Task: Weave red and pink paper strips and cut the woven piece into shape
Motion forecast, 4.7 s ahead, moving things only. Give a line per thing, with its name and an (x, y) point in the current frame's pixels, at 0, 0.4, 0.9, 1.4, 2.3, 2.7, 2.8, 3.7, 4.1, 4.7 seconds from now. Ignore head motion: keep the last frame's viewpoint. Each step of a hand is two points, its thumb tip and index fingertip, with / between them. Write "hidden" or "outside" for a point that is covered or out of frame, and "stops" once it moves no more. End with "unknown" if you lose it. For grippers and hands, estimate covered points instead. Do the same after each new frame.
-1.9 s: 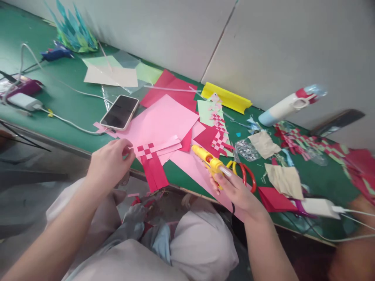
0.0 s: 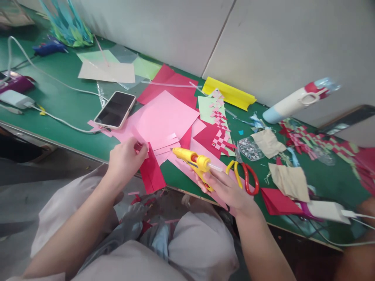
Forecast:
yellow hot glue gun: (197, 162) (175, 149) (169, 149) (169, 149) (168, 149) (167, 149) (167, 147) (171, 149) (170, 149) (182, 142)
right hand: (202, 172)/(194, 175) (179, 155)/(174, 163) (171, 153)/(171, 163) (172, 155)/(169, 161) (172, 154)/(170, 163) (171, 153)/(168, 161) (171, 153)/(169, 160) (174, 152)/(172, 162) (172, 151)/(172, 163) (187, 148)/(183, 158)

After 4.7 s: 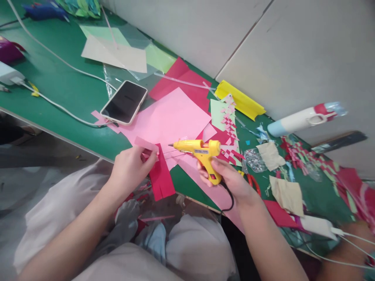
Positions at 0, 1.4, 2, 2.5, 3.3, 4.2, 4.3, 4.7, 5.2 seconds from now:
yellow hot glue gun: (203, 151) (237, 176) (219, 172) (217, 172) (220, 173) (226, 179) stops
left hand: (154, 153)/(151, 155) (155, 159)/(155, 157) (157, 157)/(159, 154) (157, 159)/(157, 156) (156, 160)/(159, 154) (142, 165)/(151, 161) (142, 166)/(150, 161) (141, 168)/(150, 161) (139, 170)/(150, 161)
right hand: (209, 159)/(201, 168) (253, 194)/(239, 195) (232, 189)/(237, 183) (225, 188)/(234, 181) (229, 191)/(227, 181) (179, 159)/(168, 151) (178, 159)/(168, 152) (175, 159)/(168, 153) (170, 161)/(160, 151)

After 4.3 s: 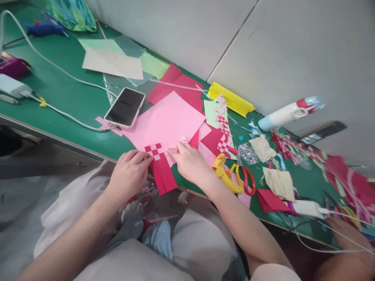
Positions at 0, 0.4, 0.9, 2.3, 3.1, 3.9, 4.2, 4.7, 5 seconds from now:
red and pink woven paper strips: (161, 160) (161, 160) (160, 160) (160, 158) (175, 141) (181, 137) (177, 138) stops
left hand: (146, 164)/(153, 160) (145, 166)/(153, 160) (143, 168)/(153, 160) (152, 158)/(148, 148) (171, 131)/(161, 122) (176, 127)/(166, 117) (174, 124)/(164, 115) (174, 122)/(166, 116) (178, 122)/(170, 124)
right hand: (178, 156)/(168, 150) (175, 156)/(169, 152) (171, 158)/(161, 150) (183, 163)/(167, 154) (209, 148)/(208, 152) (188, 148)/(183, 153) (191, 150)/(186, 152) (183, 150)/(178, 151) (180, 149)/(175, 150)

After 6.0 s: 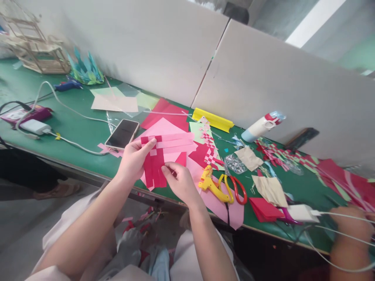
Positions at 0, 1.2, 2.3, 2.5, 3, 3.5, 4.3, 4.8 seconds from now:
red and pink woven paper strips: (158, 154) (158, 157) (138, 150) (130, 158) (134, 195) (155, 212) (159, 200) (154, 195)
left hand: (156, 139)/(156, 145) (157, 144)/(157, 151) (128, 133)/(132, 136) (120, 137)/(126, 142) (130, 172)/(136, 175) (155, 198)/(156, 196) (159, 181)/(154, 186) (153, 172)/(150, 175)
right hand: (163, 167)/(160, 173) (163, 158)/(163, 162) (165, 217)/(164, 219) (156, 231)/(155, 230) (160, 232)/(167, 237) (154, 211)/(157, 206) (172, 212)/(165, 207) (174, 212)/(172, 209)

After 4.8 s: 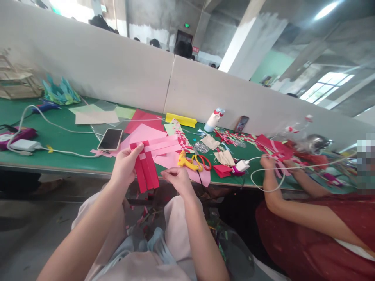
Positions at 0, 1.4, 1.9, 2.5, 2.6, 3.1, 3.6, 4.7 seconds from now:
red and pink woven paper strips: (147, 158) (148, 162) (147, 162) (151, 153) (153, 151) (148, 157) (151, 170) (145, 162)
left hand: (144, 144)/(143, 150) (147, 149)/(148, 157) (145, 148)/(145, 155) (134, 145)/(157, 150) (135, 147)/(157, 147) (138, 151)/(148, 145) (149, 158)/(150, 160) (142, 153)/(141, 157)
right hand: (161, 172)/(160, 174) (154, 163)/(150, 152) (159, 164)/(157, 164) (146, 160)/(152, 149) (146, 158)/(153, 148) (161, 152)/(163, 160) (153, 161)/(152, 162) (154, 159)/(154, 155)

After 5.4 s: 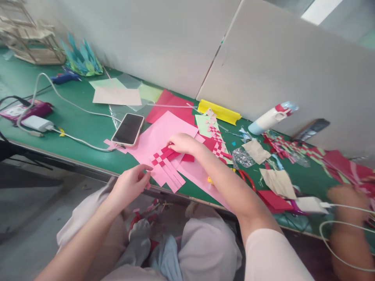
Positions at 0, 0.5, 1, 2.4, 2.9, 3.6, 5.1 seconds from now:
yellow hot glue gun: (211, 180) (211, 180) (211, 180) (211, 180) (222, 179) (221, 179) (190, 177)
left hand: (152, 173)/(153, 171) (152, 173)/(158, 166) (154, 173)/(158, 166) (167, 171)/(170, 163) (175, 178)/(180, 171) (165, 183)/(167, 172) (144, 142)/(146, 142)
right hand: (171, 146)/(166, 150) (170, 155)/(164, 153) (169, 158)/(164, 152) (237, 180)/(236, 180) (219, 187)/(224, 173) (220, 187)/(215, 178) (195, 181)/(192, 189)

